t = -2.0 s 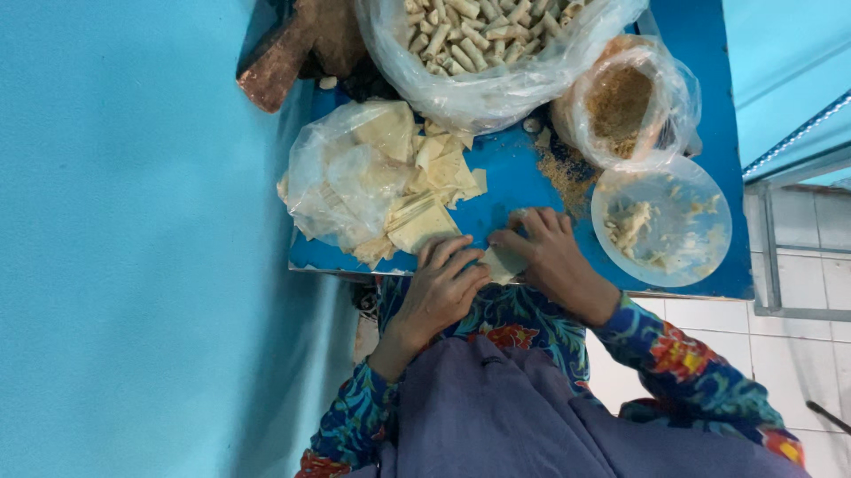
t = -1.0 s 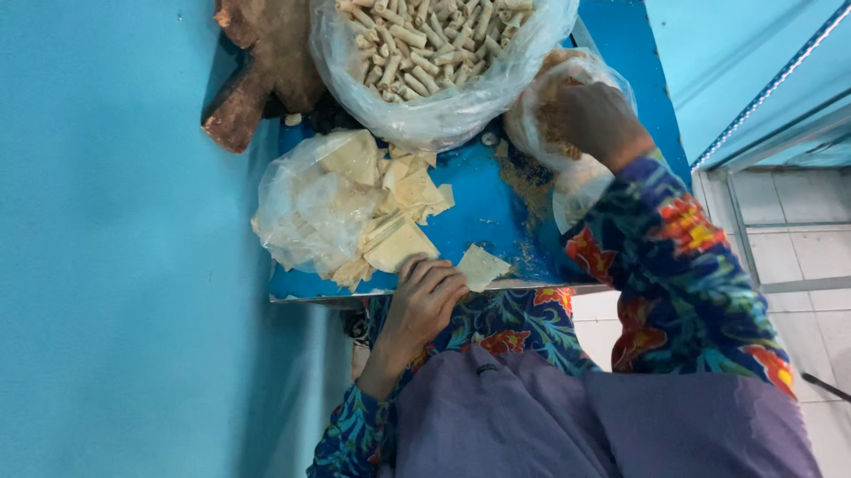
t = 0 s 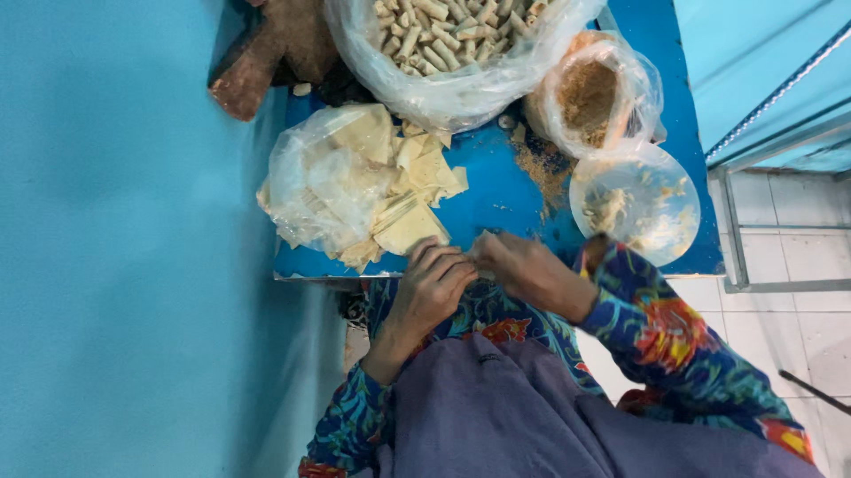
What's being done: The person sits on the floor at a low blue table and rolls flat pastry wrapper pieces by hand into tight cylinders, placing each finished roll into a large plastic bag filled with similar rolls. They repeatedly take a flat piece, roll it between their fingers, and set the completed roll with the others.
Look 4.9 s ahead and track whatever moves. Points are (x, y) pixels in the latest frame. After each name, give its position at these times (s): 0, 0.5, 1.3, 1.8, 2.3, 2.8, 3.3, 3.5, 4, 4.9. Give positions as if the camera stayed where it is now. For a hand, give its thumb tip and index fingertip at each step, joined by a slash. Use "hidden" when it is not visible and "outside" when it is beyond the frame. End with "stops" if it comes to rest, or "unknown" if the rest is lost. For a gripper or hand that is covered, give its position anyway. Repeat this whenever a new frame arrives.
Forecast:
pale yellow pastry wrapper: (481, 264) (487, 256) (482, 253) (480, 253) (479, 250) (480, 245) (477, 245) (476, 230) hidden hidden
pale yellow pastry wrapper: hidden hidden hidden hidden hidden hidden hidden hidden (415, 232) (479, 251)
left hand: (474, 276)/(471, 268) (468, 275)/(470, 270) (477, 278)/(481, 269) (481, 271)/(479, 260) (475, 252)/(473, 251) (462, 264)/(466, 253) (473, 267)/(467, 237) (476, 249)/(457, 208) (405, 264)/(401, 243) (473, 289)/(470, 262)
right hand: (479, 273)/(478, 252) (517, 256)/(516, 238) (502, 272)/(498, 241) (499, 265)/(488, 235) (489, 255)/(479, 214) (499, 257)/(484, 226) (501, 266)/(487, 232) (508, 254)/(487, 196) (512, 169)/(506, 119) (496, 262)/(485, 221)

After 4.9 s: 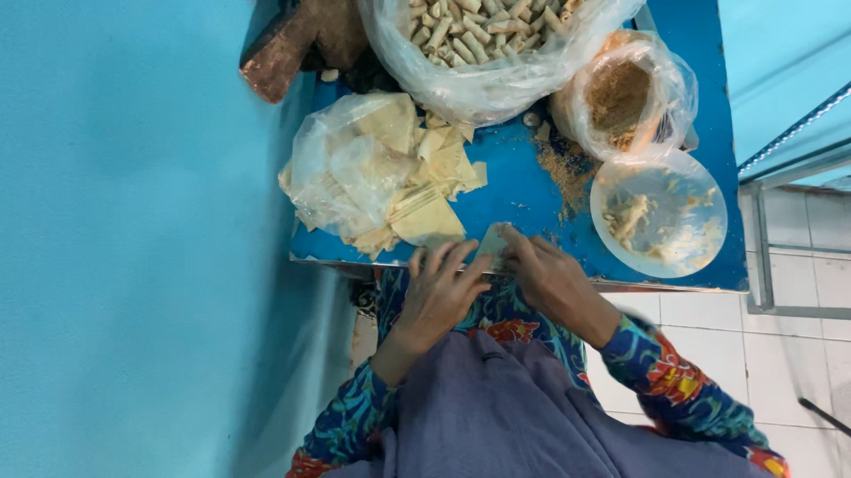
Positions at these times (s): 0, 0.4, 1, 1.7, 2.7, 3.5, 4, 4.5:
left hand: (486, 286)/(485, 259) (483, 278)/(484, 269) (475, 281)/(476, 270) stops
right hand: (511, 261)/(504, 219) (533, 265)/(507, 232) (643, 295)/(621, 242) (537, 275)/(489, 246) (617, 165)/(591, 152) (568, 155)/(578, 141) (516, 282)/(505, 266) (519, 257)/(519, 238)

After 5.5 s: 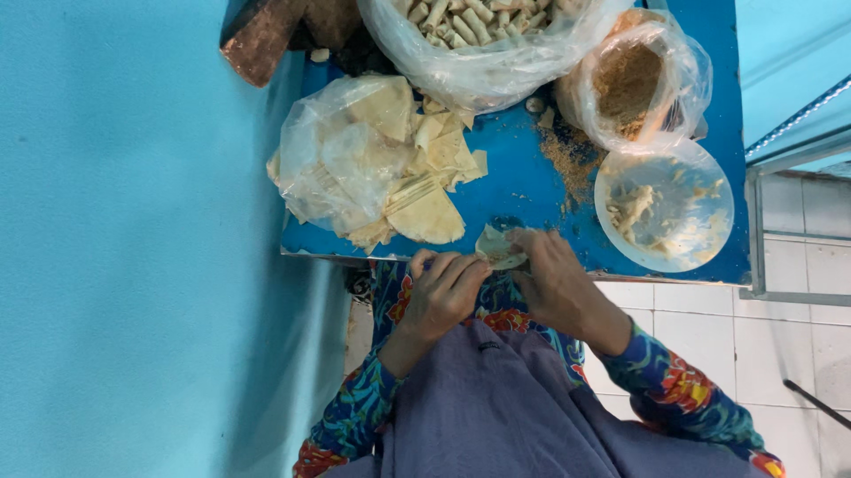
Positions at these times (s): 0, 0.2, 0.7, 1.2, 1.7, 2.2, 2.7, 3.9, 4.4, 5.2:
pale yellow pastry wrapper: hidden hidden hidden hidden hidden hidden hidden (417, 214) (413, 212) (435, 199)
left hand: (487, 270)/(483, 267) (487, 269)/(483, 264) (480, 263)/(485, 259) (479, 263)/(486, 248) (480, 245)/(479, 247) (471, 257)/(474, 246) (472, 263)/(479, 245) (417, 246)/(413, 222) (399, 249)/(407, 242) (420, 249)/(432, 218)
right hand: (521, 272)/(515, 238) (524, 256)/(522, 228) (508, 260)/(501, 235) (511, 257)/(496, 219) (495, 247)/(486, 210) (502, 254)/(497, 233) (516, 263)/(498, 233) (434, 254)/(427, 198) (440, 231)/(430, 190) (449, 201)/(457, 163)

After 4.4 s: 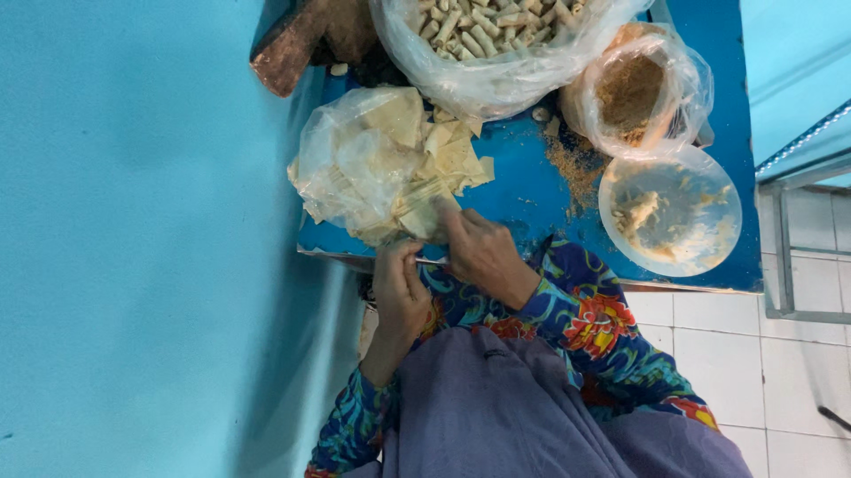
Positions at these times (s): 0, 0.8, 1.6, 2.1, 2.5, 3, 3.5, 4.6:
pale yellow pastry wrapper: (425, 218) (447, 205) (551, 191) (513, 243) stops
left hand: (411, 254)/(418, 247) (432, 255)/(444, 225) (433, 211)/(423, 183) (496, 276)/(496, 258) (492, 275)/(494, 258) (493, 274)/(495, 257) (495, 273)/(496, 256) (485, 257)/(489, 244)
right hand: (451, 237)/(441, 196) (460, 208)/(469, 171) (556, 214)/(577, 177) (671, 240)/(648, 212) (698, 252)/(653, 214) (698, 223)/(682, 213) (533, 235)/(508, 206) (616, 70)/(640, 43)

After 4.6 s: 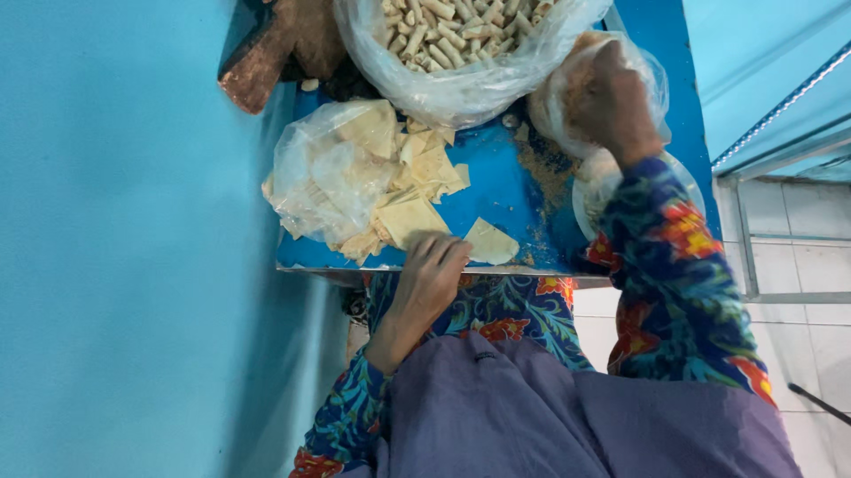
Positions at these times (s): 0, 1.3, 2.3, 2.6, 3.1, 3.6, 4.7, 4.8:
left hand: (463, 261)/(466, 248) (477, 278)/(477, 261) (473, 250)/(471, 249) (469, 244)/(468, 241) (473, 246)/(466, 240) (461, 263)/(467, 248) (412, 248)/(403, 231) (414, 242)/(405, 230)
right hand: (574, 77)/(594, 50) (508, 252)/(504, 224) (486, 248)/(484, 218) (492, 256)/(489, 221) (488, 243)/(487, 211) (500, 259)/(486, 224) (503, 181)/(487, 135) (530, 149)/(528, 93)

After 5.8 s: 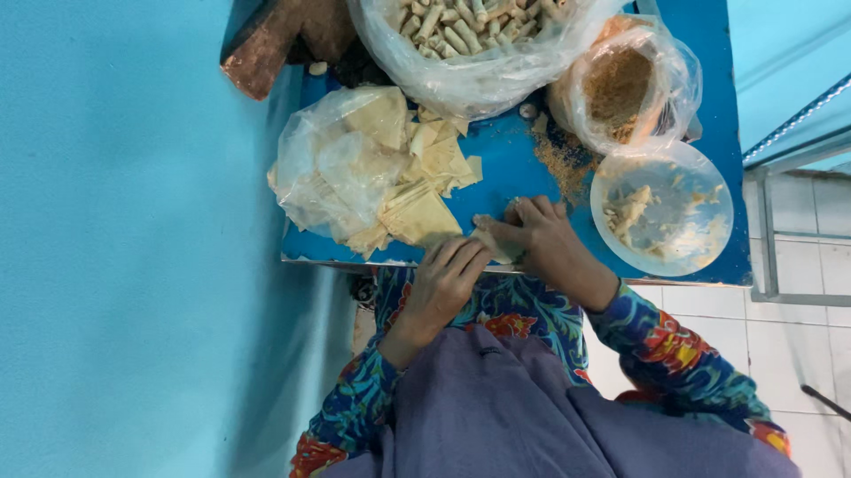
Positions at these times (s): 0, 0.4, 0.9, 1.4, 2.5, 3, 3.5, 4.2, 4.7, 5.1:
left hand: (479, 264)/(486, 250) (480, 262)/(488, 251) (486, 264)/(482, 246) (473, 251)/(460, 242) (487, 264)/(490, 245) (483, 264)/(491, 244) (479, 261)/(487, 248) (478, 262)/(485, 242) (477, 237)/(476, 239) (472, 255)/(480, 236)
right hand: (507, 260)/(480, 221) (551, 202)/(543, 192) (584, 83)/(595, 62) (552, 161)/(563, 140) (527, 243)/(528, 218) (526, 244)/(520, 212) (505, 266)/(500, 231) (505, 250)/(502, 226) (495, 234)/(491, 208) (509, 250)/(499, 225)

